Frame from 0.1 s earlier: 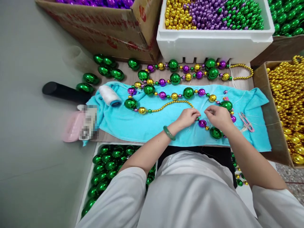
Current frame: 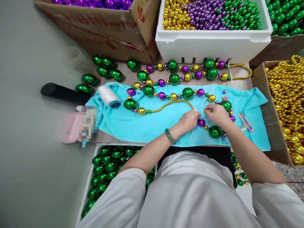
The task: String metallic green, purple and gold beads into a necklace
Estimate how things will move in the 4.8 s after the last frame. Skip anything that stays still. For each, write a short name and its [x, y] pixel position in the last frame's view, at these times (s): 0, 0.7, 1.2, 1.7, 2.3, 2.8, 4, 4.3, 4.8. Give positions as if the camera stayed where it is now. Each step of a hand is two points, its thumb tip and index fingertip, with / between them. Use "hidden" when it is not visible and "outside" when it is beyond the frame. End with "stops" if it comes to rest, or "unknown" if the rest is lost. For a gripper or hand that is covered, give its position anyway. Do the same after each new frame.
left hand: [198, 117]/[200, 119] [198, 118]/[200, 119] [196, 113]/[199, 115] [196, 117]/[200, 117] [196, 118]/[200, 119] [195, 114]/[196, 116] [201, 111]/[203, 112] [195, 113]/[202, 108] [202, 107]/[202, 107]
right hand: [206, 111]/[204, 112] [201, 111]/[200, 113] [200, 110]/[197, 111] [200, 113]/[195, 111] [200, 113]/[195, 113] [201, 113]/[201, 115] [199, 104]/[198, 104] [208, 102]/[207, 104] [207, 101]/[206, 104]

